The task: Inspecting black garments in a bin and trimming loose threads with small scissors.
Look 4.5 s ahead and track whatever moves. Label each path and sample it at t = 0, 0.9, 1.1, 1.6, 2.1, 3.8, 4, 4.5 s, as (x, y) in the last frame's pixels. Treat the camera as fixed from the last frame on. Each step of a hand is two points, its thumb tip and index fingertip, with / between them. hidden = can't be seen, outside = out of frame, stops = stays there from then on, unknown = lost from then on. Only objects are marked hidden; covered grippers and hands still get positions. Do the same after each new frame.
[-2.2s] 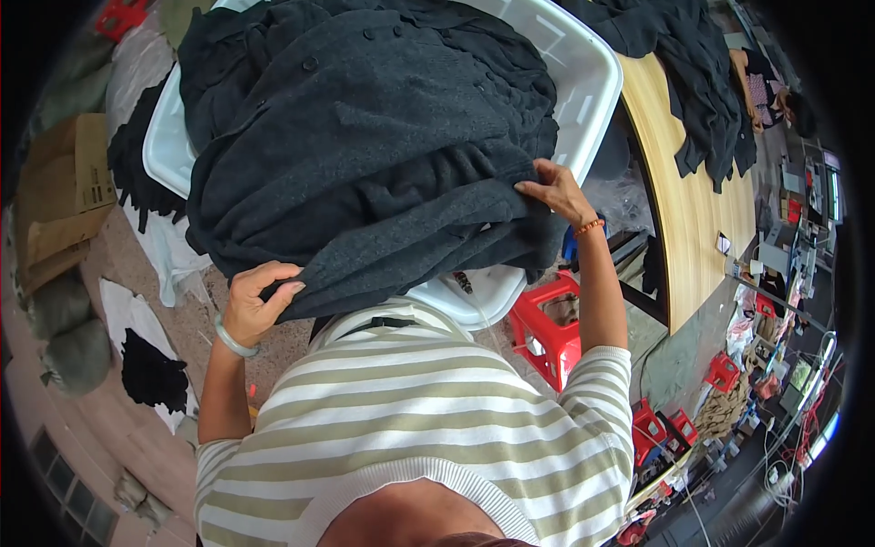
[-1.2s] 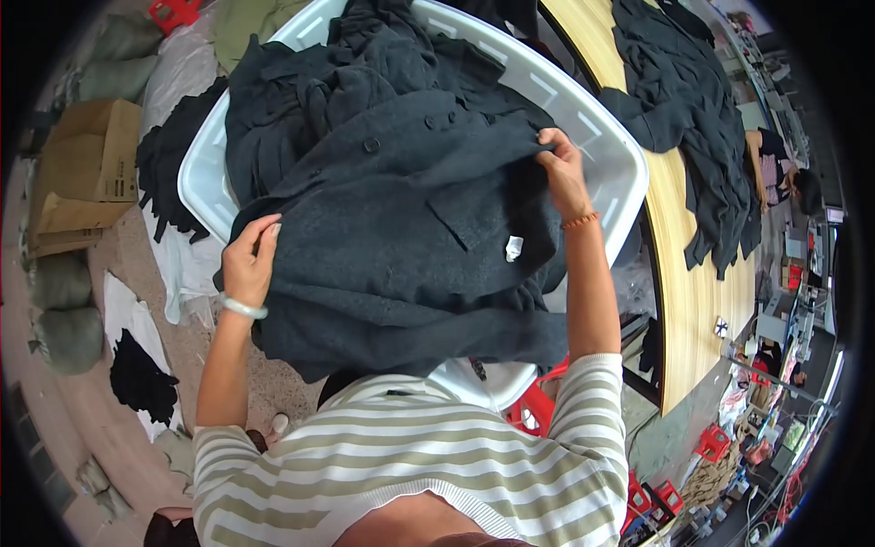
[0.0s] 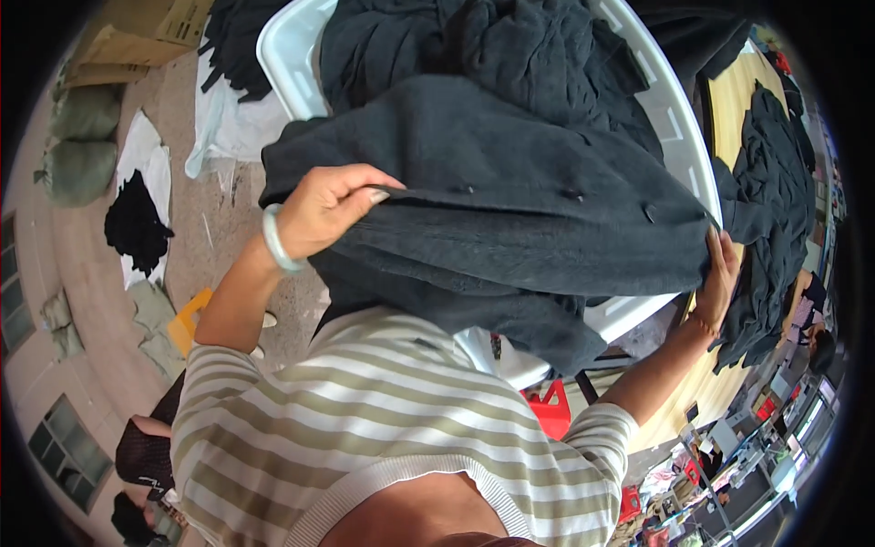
dark buttoned cardigan: (479, 212) (474, 218) (470, 210) (430, 213) (402, 202) (489, 212) (496, 210) (506, 235)
left hand: (382, 191)/(397, 181) (443, 270)/(453, 249) (438, 263)/(442, 253) (486, 215)/(489, 210) (500, 219)/(492, 206) (528, 233)/(530, 229) (537, 237)/(535, 232) (518, 251)/(530, 241)
right hand: (704, 229)/(698, 220) (466, 276)/(463, 265) (471, 281)/(470, 273) (484, 252)/(482, 245) (486, 237)/(486, 219) (539, 275)/(541, 266) (535, 267)/(542, 253) (532, 266)/(540, 254)

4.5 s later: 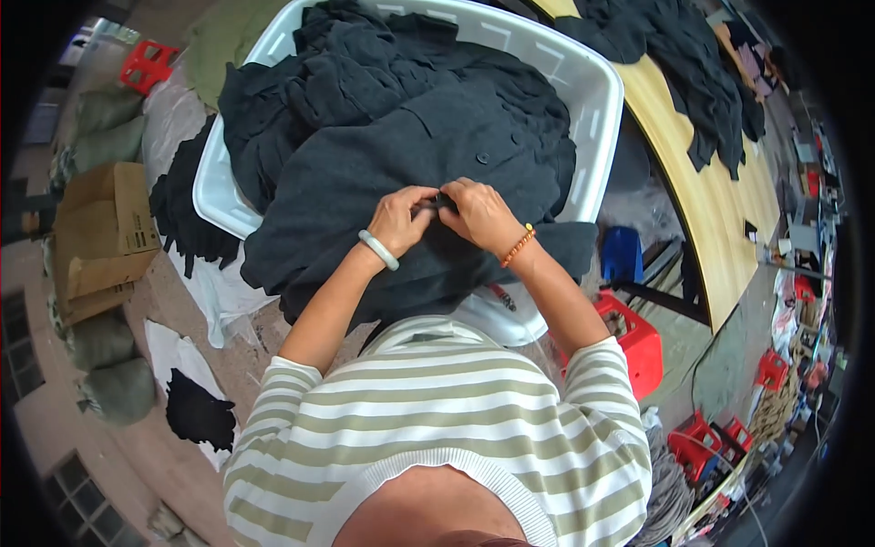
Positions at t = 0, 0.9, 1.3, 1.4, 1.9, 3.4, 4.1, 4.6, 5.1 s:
dark buttoned cardigan: (410, 205) (419, 202) (426, 196) (425, 188) (424, 192) (417, 203) (388, 204) (383, 205) (387, 213)
left hand: (428, 208)/(432, 195) (437, 177)/(440, 174) (479, 176)/(477, 169) (481, 173)/(482, 170) (494, 189)/(491, 182) (521, 180)/(521, 173) (547, 175)/(537, 171) (537, 185)/(540, 180) (530, 185)/(537, 181)
right hand: (448, 210)/(448, 198) (484, 205)/(491, 197) (497, 188)/(495, 184) (494, 189)/(491, 183) (500, 189)/(499, 173) (549, 185)/(544, 181) (545, 179)/(548, 169) (543, 180)/(542, 170) (549, 195)/(543, 186)

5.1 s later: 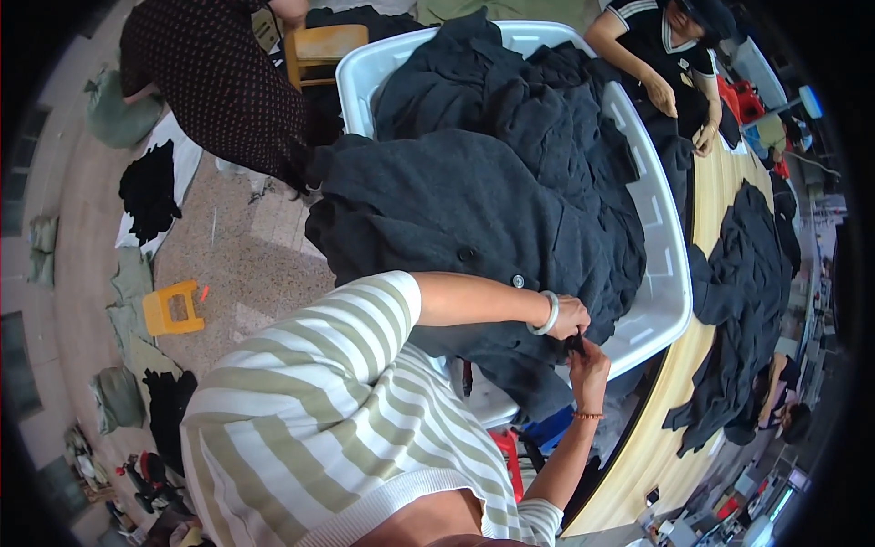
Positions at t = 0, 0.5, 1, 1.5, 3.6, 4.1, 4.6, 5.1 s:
dark buttoned cardigan: (465, 239) (478, 247) (485, 177) outside hidden hidden hidden hidden
dark knit cardigan: (547, 126) (547, 126) (547, 126) (547, 126) (494, 257) (484, 255) (471, 217) (529, 294)
left hand: (571, 333)/(577, 335) (533, 346)/(592, 291) (472, 39)/(488, 30) outside (361, 201)/(387, 202) (430, 181)/(424, 130) (426, 103)/(442, 114) (524, 264)/(529, 255)
right hand: (576, 352)/(579, 344) (653, 405)/(660, 395) (700, 331)/(709, 308) (564, 198)/(602, 190) (600, 167)/(599, 155) (559, 287)/(578, 273) (439, 265)/(451, 248) (712, 426)/(741, 422)

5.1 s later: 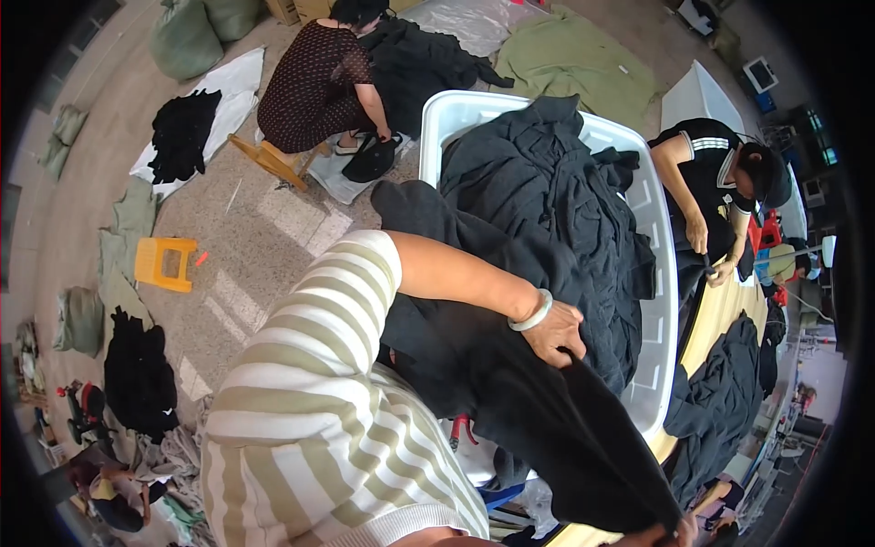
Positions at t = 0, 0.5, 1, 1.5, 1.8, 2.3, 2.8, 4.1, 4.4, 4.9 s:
dark knit cardigan: (547, 383) (591, 437) (635, 384) (521, 312) (519, 320) (500, 353) (517, 320) (513, 282) (501, 290) (537, 274)
left hand: (560, 365)/(563, 356) (576, 454)/(583, 441) (643, 254)/(647, 262) (489, 267)/(481, 248) (495, 264)/(504, 257) (451, 295)/(471, 270) (436, 351)/(452, 342) (486, 186)/(480, 188) (530, 202)/(528, 191) (548, 147)/(542, 139)
right hand: (668, 514)/(688, 514) (739, 488)/(761, 479) (751, 380)/(767, 358) (444, 411)/(489, 378) (492, 423)/(496, 409) (558, 400)/(553, 397) (455, 417)/(464, 415) (627, 276)/(635, 285) (609, 251)/(616, 255) (701, 288)/(700, 282)

